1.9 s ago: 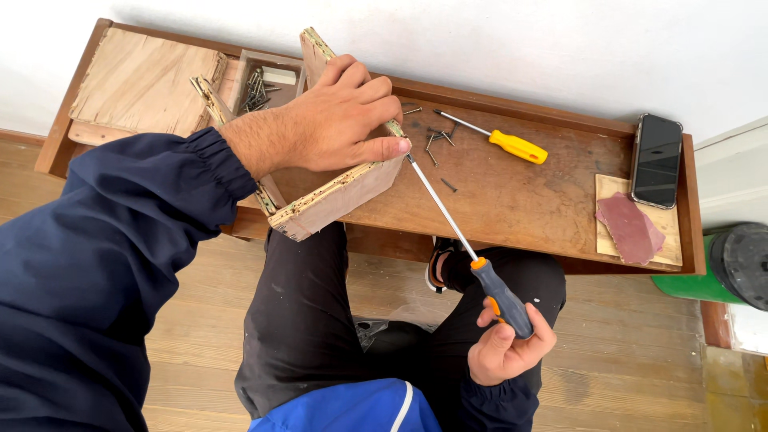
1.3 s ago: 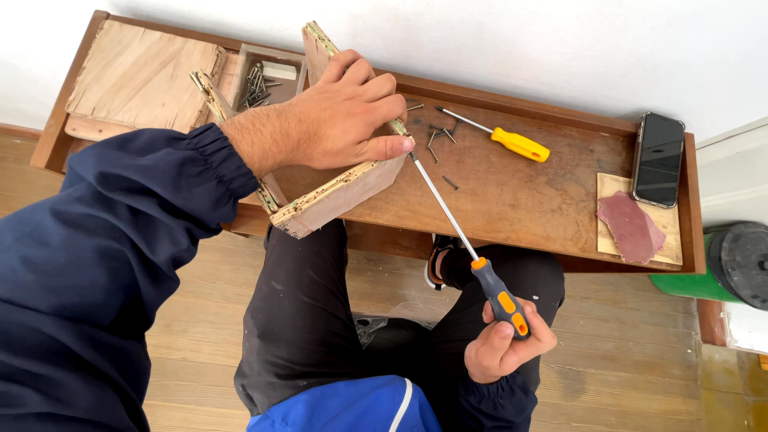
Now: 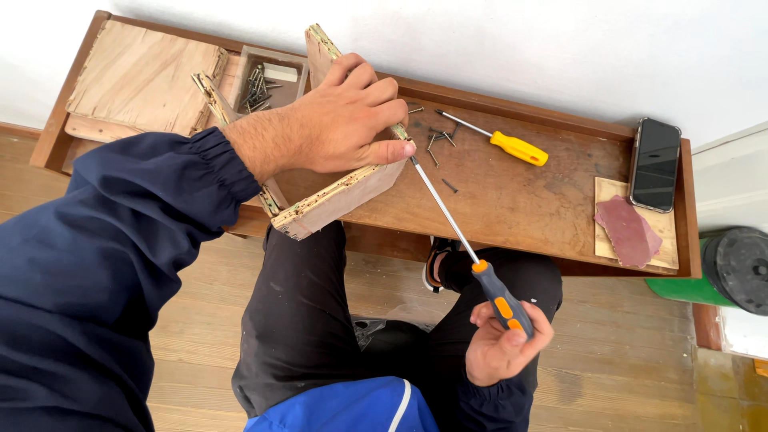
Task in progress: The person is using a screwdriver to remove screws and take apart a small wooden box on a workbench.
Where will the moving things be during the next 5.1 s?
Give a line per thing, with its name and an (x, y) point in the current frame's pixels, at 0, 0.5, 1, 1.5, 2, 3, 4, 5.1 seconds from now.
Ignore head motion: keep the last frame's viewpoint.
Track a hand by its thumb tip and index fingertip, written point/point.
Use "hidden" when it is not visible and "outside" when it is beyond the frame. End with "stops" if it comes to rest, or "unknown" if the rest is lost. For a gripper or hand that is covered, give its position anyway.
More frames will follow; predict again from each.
gray and orange screwdriver: (481, 268) (509, 256) (520, 253) (524, 254) (524, 274) (522, 277) (521, 277) (494, 281)
small dark metal screw: (449, 185) (449, 185) (449, 185) hidden hidden (442, 192) (440, 192) (414, 169)
left hand: (412, 152)/(390, 123) (398, 106)/(407, 102) (455, 276)/(459, 265) (435, 204)/(453, 193) (441, 189)/(451, 188) (435, 191)/(444, 193) (435, 193)/(444, 194) (416, 181)/(440, 177)
right hand: (524, 335)/(526, 309) (556, 310)/(542, 295) (566, 309)/(547, 295) (570, 307)/(546, 292) (583, 322)/(556, 305) (585, 320)/(554, 308) (587, 320)/(556, 309) (551, 347)/(539, 321)

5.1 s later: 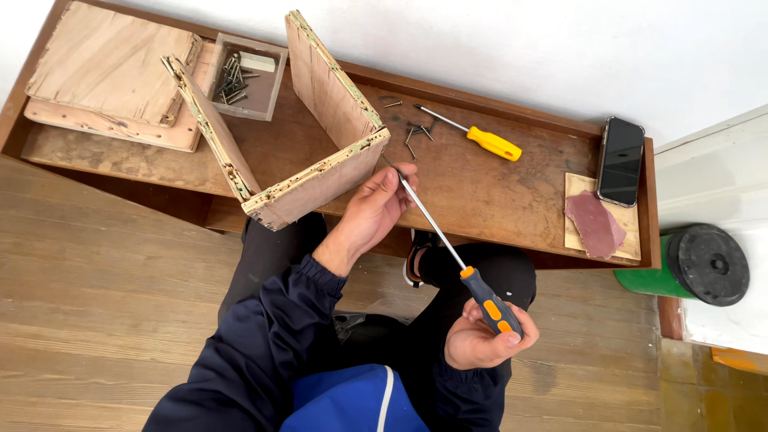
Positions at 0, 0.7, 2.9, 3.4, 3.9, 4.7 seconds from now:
gray and orange screwdriver: (467, 272) (457, 265) hidden hidden (469, 292) (471, 311)
small dark metal screw: (389, 162) (383, 159) hidden hidden (373, 188) (382, 192)
left hand: (392, 174)/(415, 171) (379, 170)/(409, 170) (364, 114)/(360, 121) (353, 127)/(352, 123) (349, 127)/(351, 122) (359, 127)/(360, 122)

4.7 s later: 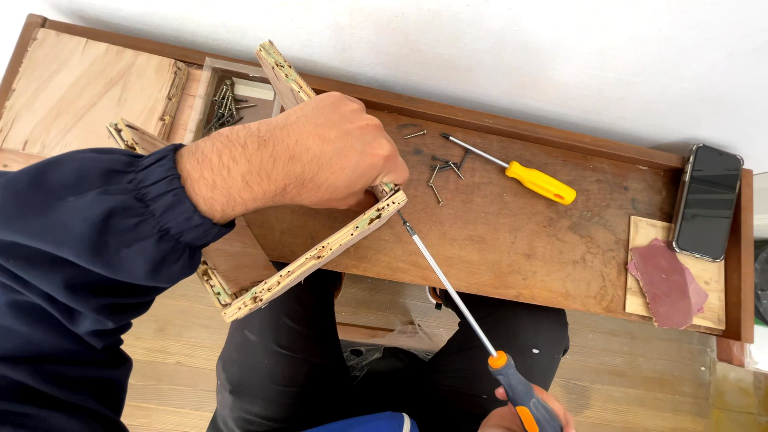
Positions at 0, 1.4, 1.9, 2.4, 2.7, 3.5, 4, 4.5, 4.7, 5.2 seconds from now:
gray and orange screwdriver: (498, 359) (492, 348) (499, 341) (482, 346) (488, 347) (518, 328) (495, 342) (484, 346) (488, 345) (490, 342)
left hand: (365, 188)/(366, 182) (365, 187)/(368, 182) (361, 183)/(367, 183) (365, 185)/(370, 183) (366, 186)/(370, 183) (364, 184)/(371, 184) (372, 188)/(379, 187) stops
right hand: (564, 430)/(513, 385) (526, 412)/(551, 391) (545, 407)/(561, 387) (539, 427)/(533, 373) (513, 407)/(540, 390) (573, 382)/(577, 360) (496, 362)/(526, 349) (492, 378)/(499, 354) (488, 367)/(514, 359) (490, 368)/(513, 347)

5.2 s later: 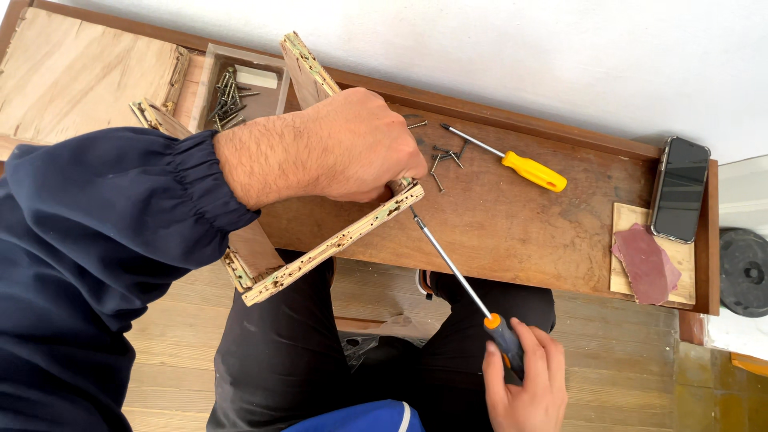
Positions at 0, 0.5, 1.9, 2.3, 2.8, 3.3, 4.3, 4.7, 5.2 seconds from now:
gray and orange screwdriver: (492, 322) (492, 324) (511, 324) (534, 314) (519, 324) (525, 325) (520, 329) (519, 322) (515, 333)
right hand: (492, 346)/(514, 325) (499, 347)/(510, 331) (528, 355)/(520, 328) (583, 380)/(582, 353) (587, 397)/(583, 363) (580, 397)/(601, 364) (589, 416)/(605, 384) (585, 399)/(583, 365) (588, 417)/(582, 373)

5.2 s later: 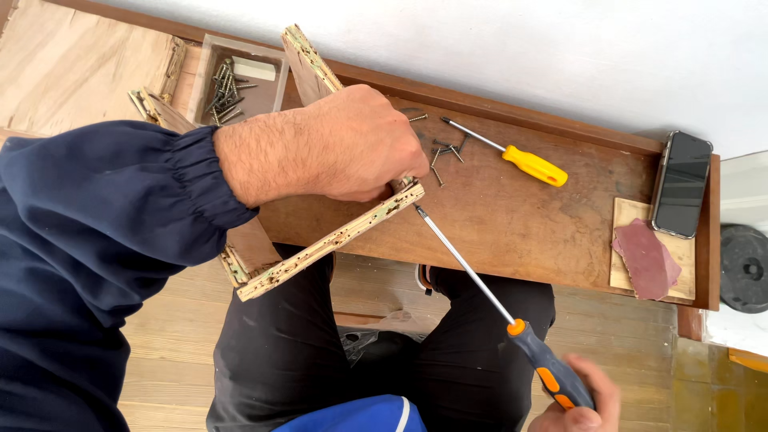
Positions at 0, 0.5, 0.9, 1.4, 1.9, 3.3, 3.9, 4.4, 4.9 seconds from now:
gray and orange screwdriver: (516, 328) (515, 321) (517, 320) (524, 319) (517, 320) (513, 323) (514, 320) (513, 318) (507, 314)
right hand: (590, 412)/(583, 368) (578, 394)/(573, 359) (592, 407)/(581, 366) (576, 396)/(604, 370) (587, 414)/(584, 369) (569, 407)/(581, 371) (562, 400)/(584, 368) (566, 391)/(577, 363) (562, 381)/(563, 356)

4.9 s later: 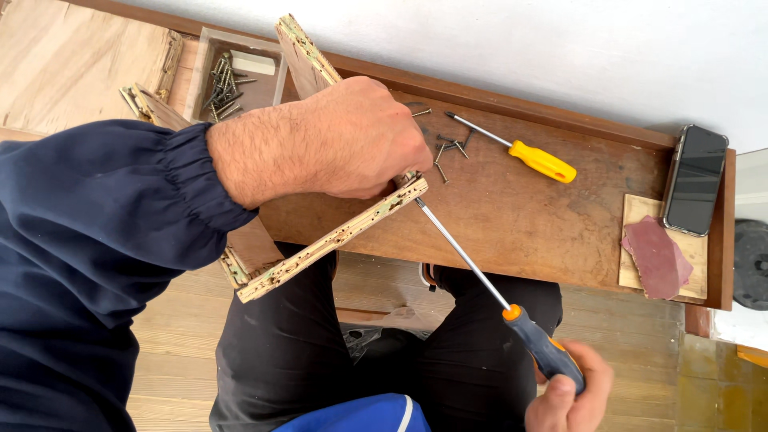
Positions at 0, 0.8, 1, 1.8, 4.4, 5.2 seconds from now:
right hand: (568, 383)/(568, 356) (575, 395)/(577, 369) (570, 391)/(573, 352) (578, 402)/(589, 374) (560, 373)/(567, 355) (549, 367)/(564, 343)

